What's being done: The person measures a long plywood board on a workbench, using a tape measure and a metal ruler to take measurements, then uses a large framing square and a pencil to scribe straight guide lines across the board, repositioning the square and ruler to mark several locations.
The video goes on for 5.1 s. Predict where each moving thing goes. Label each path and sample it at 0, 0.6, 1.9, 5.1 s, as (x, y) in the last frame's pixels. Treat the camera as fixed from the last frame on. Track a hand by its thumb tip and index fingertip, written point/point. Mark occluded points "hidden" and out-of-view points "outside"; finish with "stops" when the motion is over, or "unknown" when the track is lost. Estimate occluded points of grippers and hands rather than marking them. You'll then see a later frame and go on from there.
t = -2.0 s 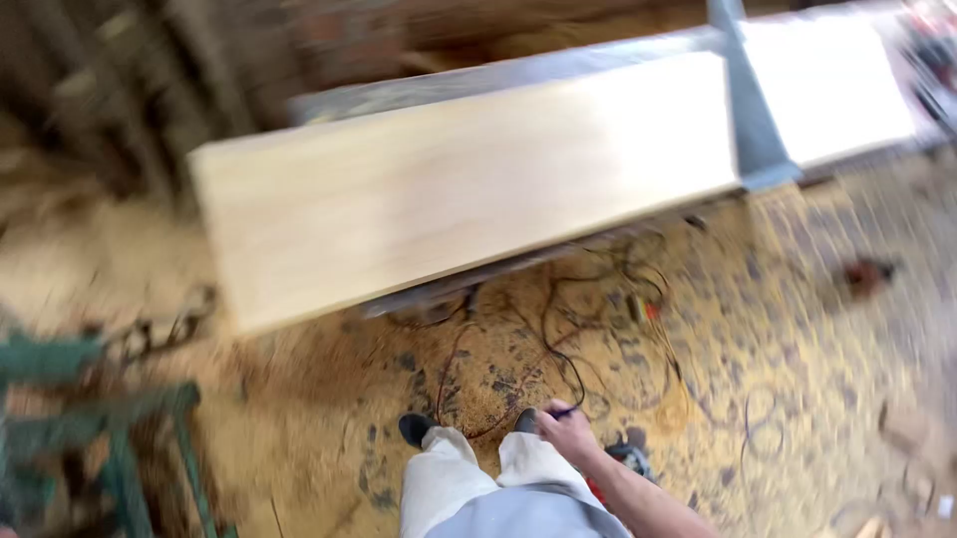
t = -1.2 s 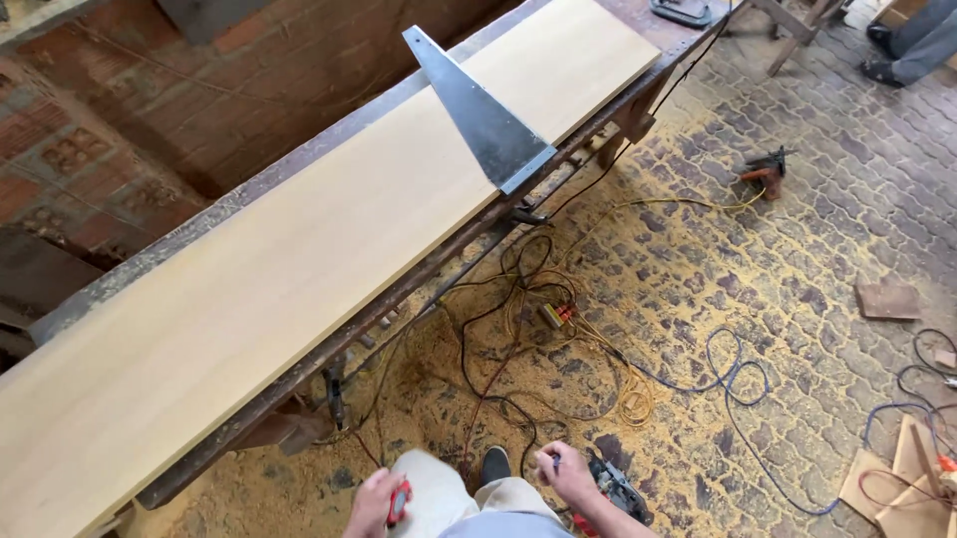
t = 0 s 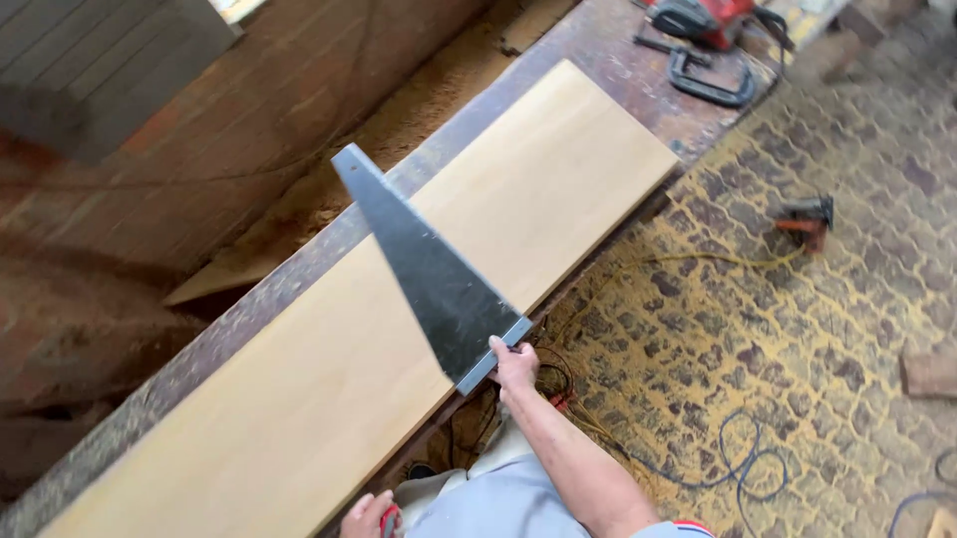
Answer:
large metal framing square: (437, 284) (572, 210) (674, 93) (674, 93)
red tape measure: (389, 522) (410, 473) (439, 388) (517, 291)
dark blue pencil: (566, 376) (654, 286) hidden (583, 238)
left hand: (390, 493)/(392, 508) (414, 447)/(411, 463) (461, 382)/(450, 397) (389, 430)/(377, 451)
right hand: (495, 340)/(505, 345) (637, 261)/(636, 276) (622, 218)/(624, 225) (578, 227)/(581, 240)

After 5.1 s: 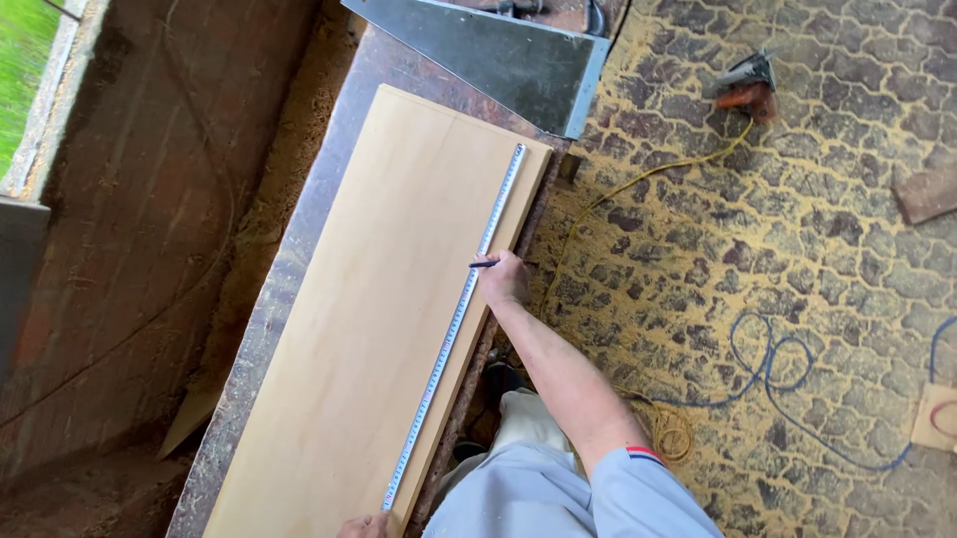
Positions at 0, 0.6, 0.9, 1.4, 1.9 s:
red tape measure: (452, 332) (453, 330) (454, 333) (458, 334) (446, 373)
dark blue pencil: (486, 265) (488, 260) (489, 261) (496, 255) (498, 249)
left hand: (388, 508)/(385, 530) (387, 506)/(385, 533) (390, 506)/(388, 528) (395, 512)/(391, 535) outside

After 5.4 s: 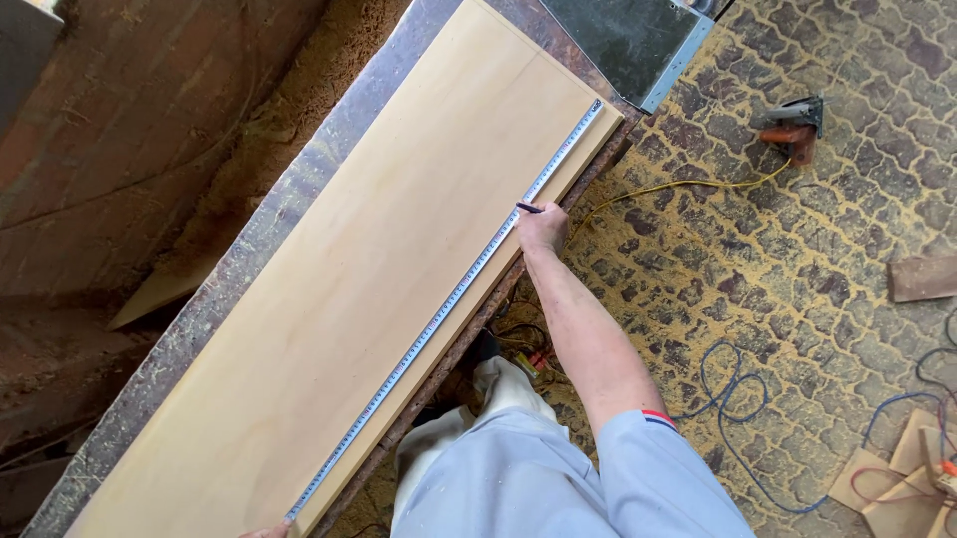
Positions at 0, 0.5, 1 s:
dark blue pencil: (531, 209) (537, 209) (550, 206)
right hand: (521, 209)/(525, 213) (531, 208)/(536, 212) (537, 199)/(544, 209)

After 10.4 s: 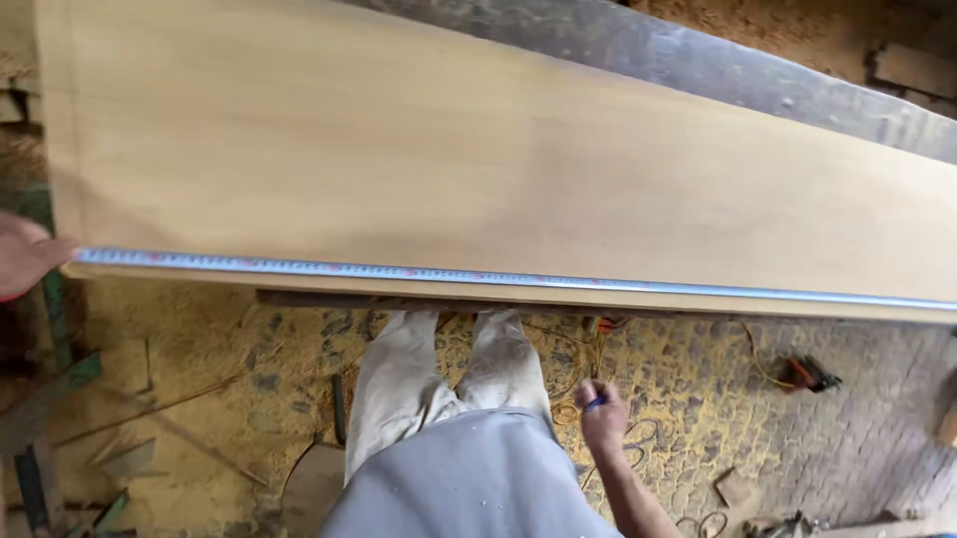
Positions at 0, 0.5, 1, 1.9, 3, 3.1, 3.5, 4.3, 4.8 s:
red tape measure: (449, 276) (464, 282) (487, 291) (349, 295) (423, 311) (446, 311) (682, 317) (405, 304) (401, 307)
dark blue pencil: (595, 402) (617, 364) (608, 342) (488, 293) (496, 295) (490, 298) (476, 288) (500, 294) (506, 295)
right hand: (588, 379)/(586, 383) (604, 345)/(650, 327) (598, 332)/(627, 298) (462, 296)/(468, 286) (475, 295)/(493, 289) (474, 294)/(488, 286) (477, 287)/(476, 282) (479, 297)/(495, 289) (486, 297)/(501, 291)

